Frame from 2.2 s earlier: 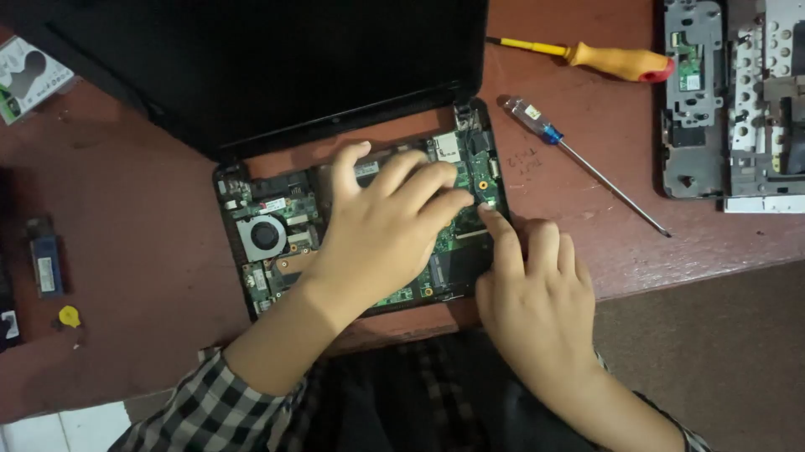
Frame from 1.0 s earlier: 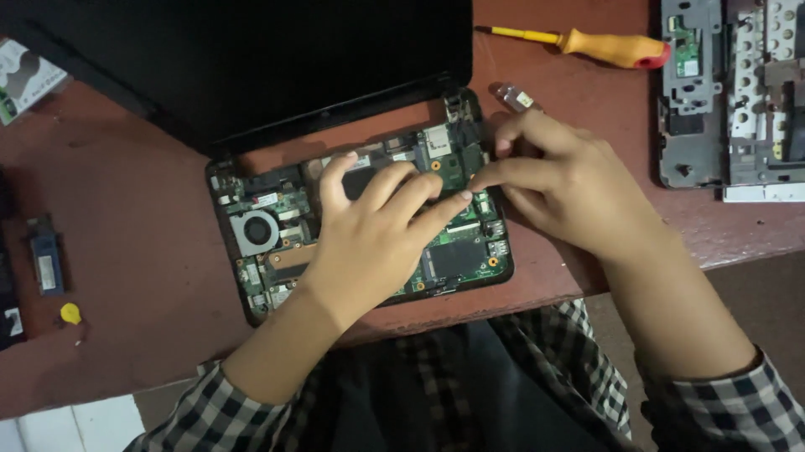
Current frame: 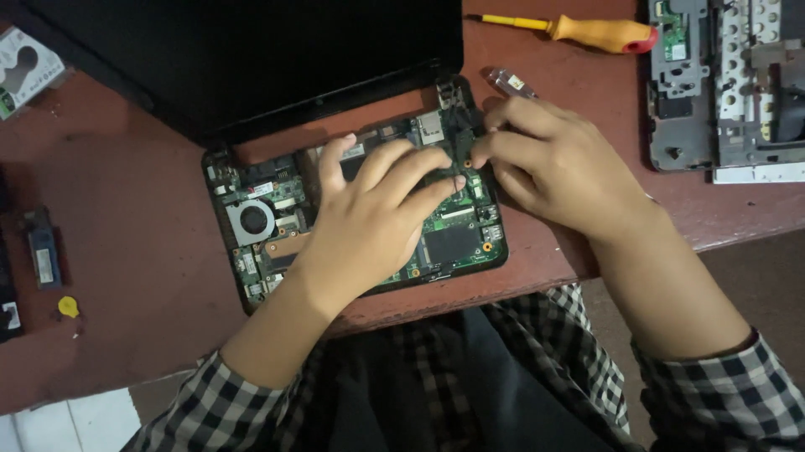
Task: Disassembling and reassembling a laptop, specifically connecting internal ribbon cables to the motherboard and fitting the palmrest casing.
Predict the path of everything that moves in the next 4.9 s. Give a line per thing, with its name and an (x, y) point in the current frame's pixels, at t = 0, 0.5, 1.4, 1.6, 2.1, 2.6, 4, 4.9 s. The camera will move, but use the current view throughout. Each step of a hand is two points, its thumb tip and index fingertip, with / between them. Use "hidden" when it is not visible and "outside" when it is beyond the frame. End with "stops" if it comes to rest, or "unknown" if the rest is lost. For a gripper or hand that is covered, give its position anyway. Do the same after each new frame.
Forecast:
left hand: (417, 189)/(451, 187) (415, 194)/(452, 183) (424, 178)/(448, 184) (424, 179)/(450, 186) (427, 184)/(455, 183) (435, 179)/(459, 176) (428, 180)/(458, 171) (431, 179)/(449, 173)
right hand: (498, 149)/(479, 160) (497, 154)/(468, 149) (473, 209)/(486, 195) (484, 209)/(483, 192) (489, 210)/(475, 190) (493, 209)/(476, 192) (507, 167)/(494, 159) (505, 186)/(486, 165)

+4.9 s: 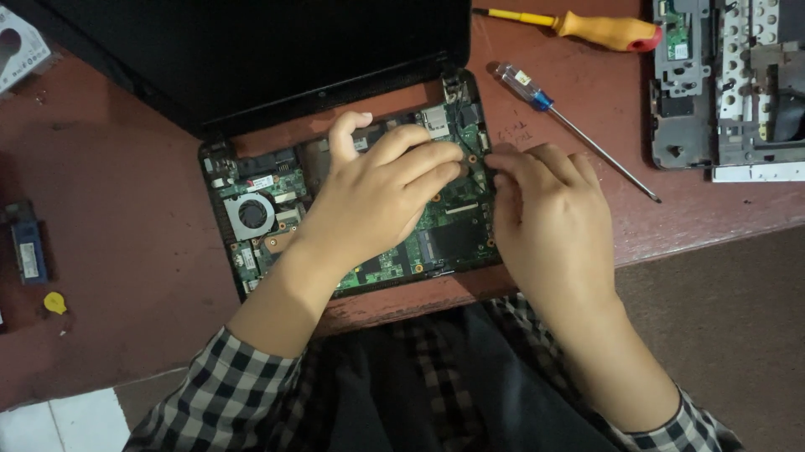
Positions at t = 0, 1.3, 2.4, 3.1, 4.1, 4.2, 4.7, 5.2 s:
thin black cable with white connector: (474, 176) (470, 177) (477, 190) (456, 195) (472, 195) (472, 196) (481, 194) (473, 198)
left hand: (437, 172)/(456, 165) (431, 162)/(456, 162) (441, 191)/(463, 174) (430, 206)/(447, 192) (441, 202)/(454, 188) (442, 204)/(459, 188) (466, 206)/(463, 198) (453, 204)/(457, 193)
right hand: (511, 179)/(493, 157) (497, 198)/(480, 191) (504, 209)/(518, 197) (505, 182)/(510, 167) (500, 216)/(509, 197) (498, 214)/(506, 193) (493, 196)/(498, 188) (492, 212)/(500, 201)

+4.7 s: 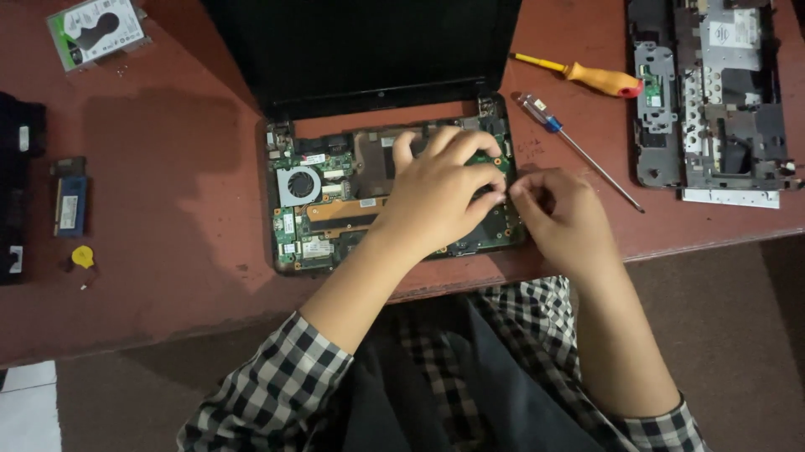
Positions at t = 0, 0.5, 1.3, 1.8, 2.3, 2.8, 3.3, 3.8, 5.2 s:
left hand: (494, 198)/(492, 190) (484, 194)/(489, 185) (483, 200)/(487, 205) (487, 194)/(502, 187) (479, 192)/(495, 191) (476, 189)/(485, 182) (479, 185)/(486, 177) (481, 195)/(501, 185) (496, 193)/(494, 192)

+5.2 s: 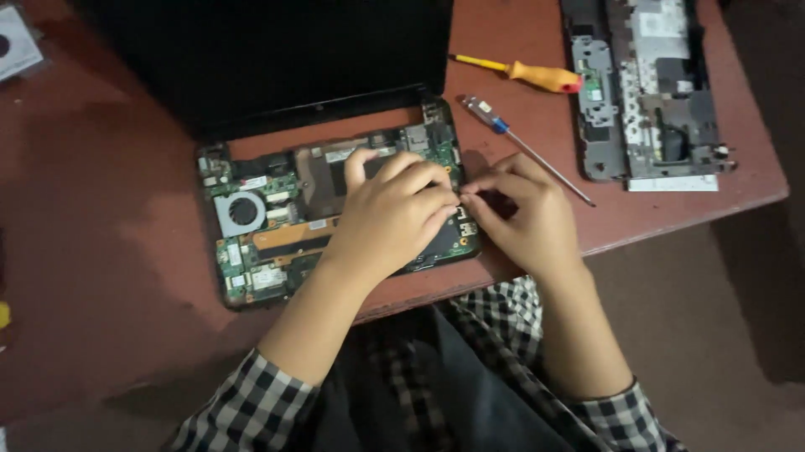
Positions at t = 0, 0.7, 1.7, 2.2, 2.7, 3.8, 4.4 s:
left hand: (449, 202)/(447, 202) (440, 194)/(434, 194) (438, 171)/(442, 193) (447, 179)/(446, 194) (432, 168)/(444, 187) (435, 163)/(456, 172) (450, 165)/(467, 172)
right hand: (465, 199)/(470, 187) (469, 187)/(478, 185) (477, 177)/(478, 182) (478, 176)/(479, 183) (478, 174)/(480, 183) (480, 173)/(485, 183) (474, 182)/(477, 188)

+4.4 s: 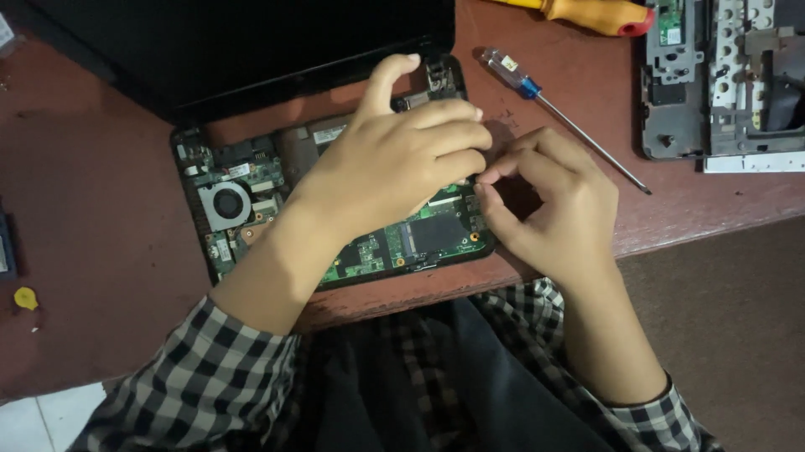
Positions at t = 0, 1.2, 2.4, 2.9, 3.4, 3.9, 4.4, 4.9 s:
left hand: (454, 151)/(476, 159) (314, 245)/(317, 204) (197, 238)/(163, 180) (200, 261)/(190, 206) (328, 311)/(317, 247) (338, 313)/(314, 246) (325, 309)/(304, 261) (306, 324)/(262, 247)
right hand: (482, 175)/(487, 180) (477, 181)/(486, 180) (589, 146)/(593, 140) (579, 158)/(598, 149) (576, 148)/(645, 102) (559, 145)/(634, 103) (562, 151)/(617, 103) (579, 145)/(632, 101)

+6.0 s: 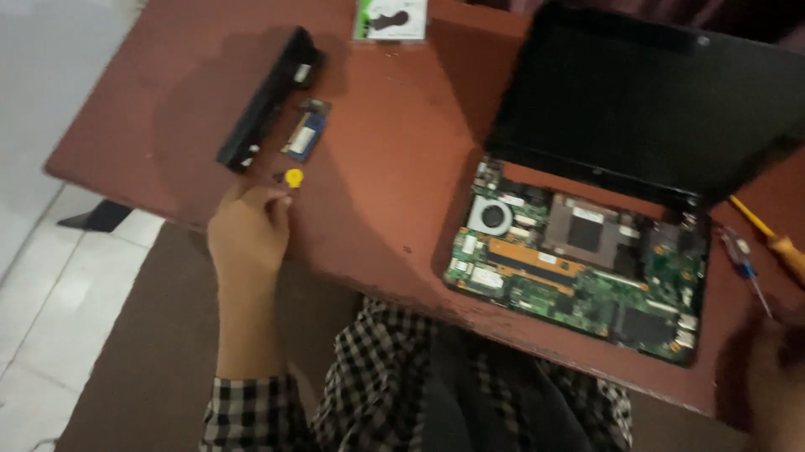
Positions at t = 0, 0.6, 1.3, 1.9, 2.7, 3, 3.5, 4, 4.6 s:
yellow coin-cell battery with wire lead: (293, 178) (455, 209) (660, 378) (624, 379) (651, 360) (658, 369) (664, 379) (624, 351) hidden
left hand: (280, 201)/(282, 195) (423, 228)/(427, 223) (633, 347)/(636, 353) (642, 365)/(647, 369) (620, 346)/(607, 341) (620, 352)/(614, 351) (626, 348)/(620, 352) (626, 340)/(614, 335) (517, 250)/(508, 217)
right hand: (777, 326)/(783, 341) (779, 335)/outside (625, 393)/(647, 346) (628, 369)/(624, 361) (653, 366)/(641, 360) (645, 373)/(662, 374) (625, 370)/(647, 380) (620, 352)/(627, 349) (672, 264)/(673, 257)

